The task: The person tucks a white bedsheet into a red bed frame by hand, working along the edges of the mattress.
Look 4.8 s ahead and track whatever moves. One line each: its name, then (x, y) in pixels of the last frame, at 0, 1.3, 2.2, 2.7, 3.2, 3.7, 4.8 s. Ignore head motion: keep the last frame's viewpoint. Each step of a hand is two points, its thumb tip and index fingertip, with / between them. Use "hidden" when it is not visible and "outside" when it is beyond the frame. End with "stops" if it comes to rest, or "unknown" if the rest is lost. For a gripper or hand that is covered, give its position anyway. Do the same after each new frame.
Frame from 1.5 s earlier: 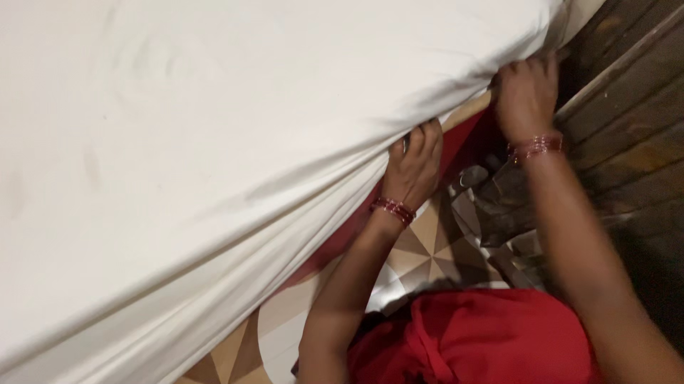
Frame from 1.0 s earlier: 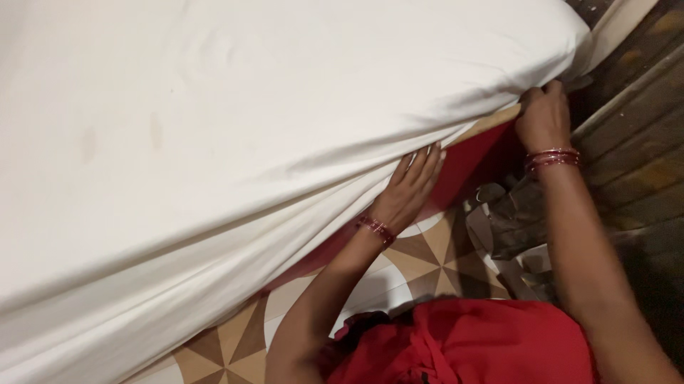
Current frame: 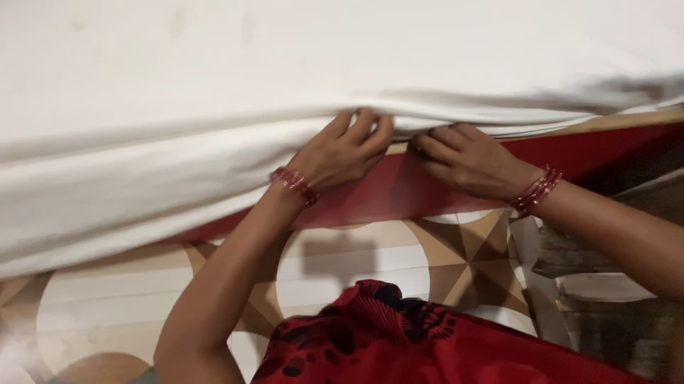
white bedsheet: (289, 96) (284, 105) (289, 94) (302, 84) (278, 95) (279, 93) (284, 72)
left hand: (367, 147)/(375, 131) (395, 167)/(376, 135) (411, 170)/(386, 133) (393, 171)/(395, 137) (430, 168)/(416, 132) (429, 166)/(429, 131) (447, 167)/(440, 123)
right hand: (438, 170)/(424, 155) (388, 171)/(394, 130) (410, 162)/(416, 129) (444, 177)/(440, 143) (496, 154)/(486, 132) (507, 170)/(490, 124) (515, 155)/(499, 117)

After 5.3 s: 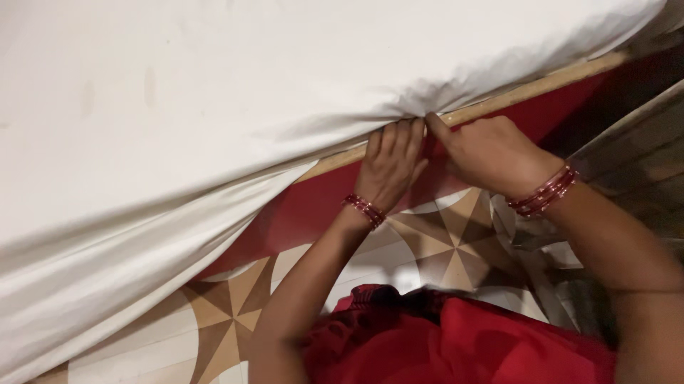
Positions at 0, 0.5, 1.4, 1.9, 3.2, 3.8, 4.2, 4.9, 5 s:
white bedsheet: (235, 117) (261, 105) (207, 204) (195, 246) (250, 207) (251, 182) (207, 208) (241, 159) (251, 149)
left hand: (426, 161)/(417, 118) (350, 176)/(328, 143) (260, 279)/(263, 261) (165, 280)/(162, 260) (77, 303)/(92, 290) (160, 249)/(161, 244) (254, 252)/(251, 251) (219, 219)/(209, 226) (203, 212)/(192, 220)
right hand: (447, 158)/(435, 113) (450, 155)/(450, 118) (377, 211)/(391, 183) (417, 204)/(425, 181) (330, 332)/(307, 322) (369, 278)/(340, 255) (381, 213)/(378, 181) (379, 216)/(358, 174) (398, 226)/(367, 197)

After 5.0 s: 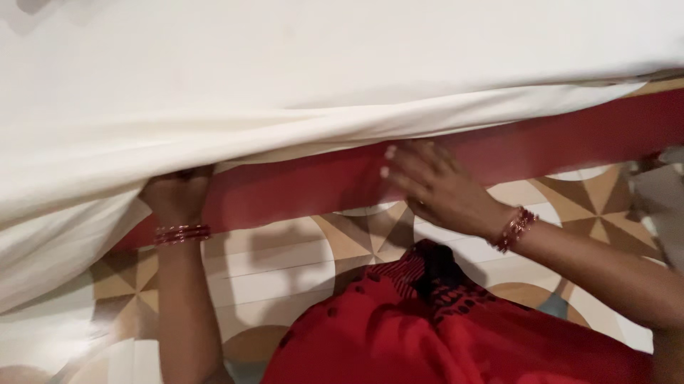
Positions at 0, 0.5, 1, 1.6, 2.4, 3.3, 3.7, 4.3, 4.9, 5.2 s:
white bedsheet: (278, 96) (312, 88) (296, 96) (285, 81) (272, 87) (282, 79) (282, 65) (269, 79) (275, 73) (270, 71)
left hand: (214, 152)/(201, 158) (203, 143)/(186, 156) (353, 187)/(377, 155) (330, 155)/(343, 139) (332, 160)/(351, 137) (399, 151)/(373, 127) (371, 175)/(392, 151) (388, 149)/(369, 112) (375, 147)/(371, 109) (377, 151)/(376, 116)
right hand: (408, 205)/(384, 170) (408, 149)/(400, 132) (405, 153)/(396, 137) (415, 145)/(405, 115) (398, 164)/(389, 122) (419, 165)/(419, 117) (424, 161)/(421, 108) (410, 169)/(404, 104) (416, 160)/(401, 110) (418, 126)/(402, 95)

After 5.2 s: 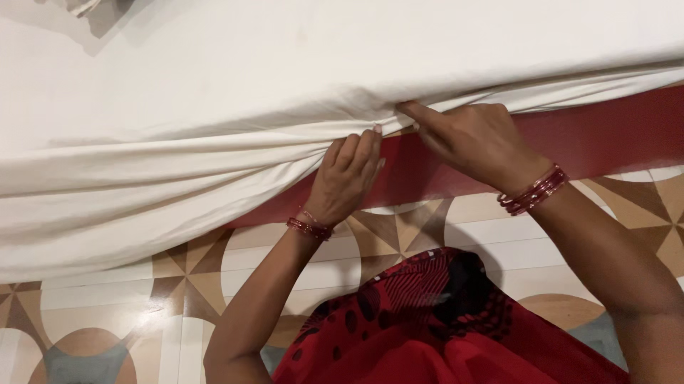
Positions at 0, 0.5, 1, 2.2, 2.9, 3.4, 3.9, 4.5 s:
white bedsheet: (273, 96) (278, 103) (281, 107) (293, 79) (293, 73) (280, 80) (274, 70) (259, 98)
left hand: (383, 161)/(378, 128) (376, 164)/(374, 137) (393, 164)/(378, 135) (461, 131)/(447, 99) (483, 140)/(485, 101) (502, 119)/(492, 92) (496, 132)/(514, 87) (500, 112)/(498, 83)
right hand: (421, 136)/(402, 107) (413, 167)/(399, 134) (404, 178)/(392, 123) (492, 133)/(495, 95) (540, 112)/(534, 76) (513, 121)/(512, 81) (605, 98)/(603, 64) (554, 97)/(551, 67)

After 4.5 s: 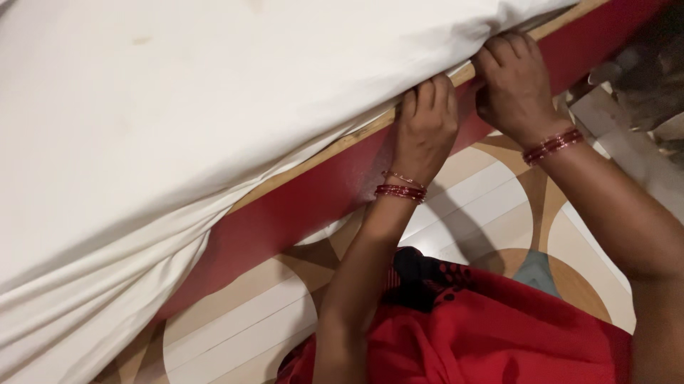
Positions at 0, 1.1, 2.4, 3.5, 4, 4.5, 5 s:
white bedsheet: (192, 128) (207, 127) (228, 116) (218, 114) (222, 90) (205, 96) (202, 112)
left hand: (443, 102)/(435, 76) (450, 111)/(436, 92) (412, 125)/(390, 107) (411, 128)/(389, 108) (489, 130)/(483, 87) (476, 91)/(458, 50) (470, 83)/(457, 52)
right hand: (485, 81)/(478, 54) (469, 108)/(468, 79) (438, 125)/(418, 95) (466, 125)/(455, 82) (550, 65)/(537, 28) (505, 61)/(490, 30) (572, 41)/(566, 17)

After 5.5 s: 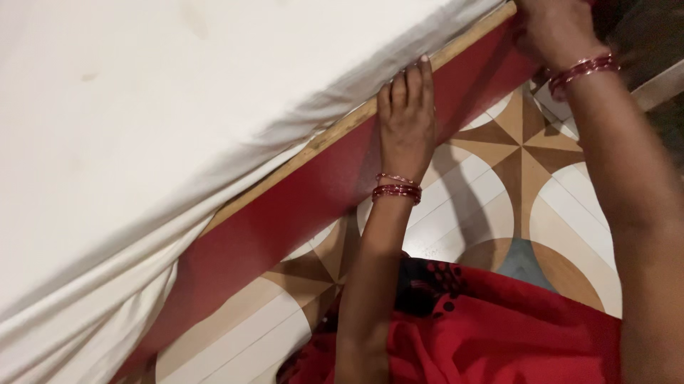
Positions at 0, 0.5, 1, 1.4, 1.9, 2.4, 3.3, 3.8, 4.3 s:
white bedsheet: (176, 133) (192, 139) (208, 139) (216, 136) (203, 157) (204, 156) (209, 157) (210, 159) (198, 169)
left hand: (424, 106)/(421, 59) (433, 118)/(414, 84) (436, 126)/(412, 101) (352, 162)/(334, 141) (354, 177)/(339, 145) (369, 166)/(345, 145) (376, 159)/(354, 145) (363, 163)/(342, 131) (372, 162)/(349, 134)
right hand: (526, 31)/(524, 16) (493, 75)/(470, 48) (463, 112)/(442, 82) (412, 135)/(388, 107) (425, 134)/(400, 112) (410, 162)/(396, 124) (385, 152)/(384, 125) (439, 120)/(415, 96) (412, 128)/(414, 118)

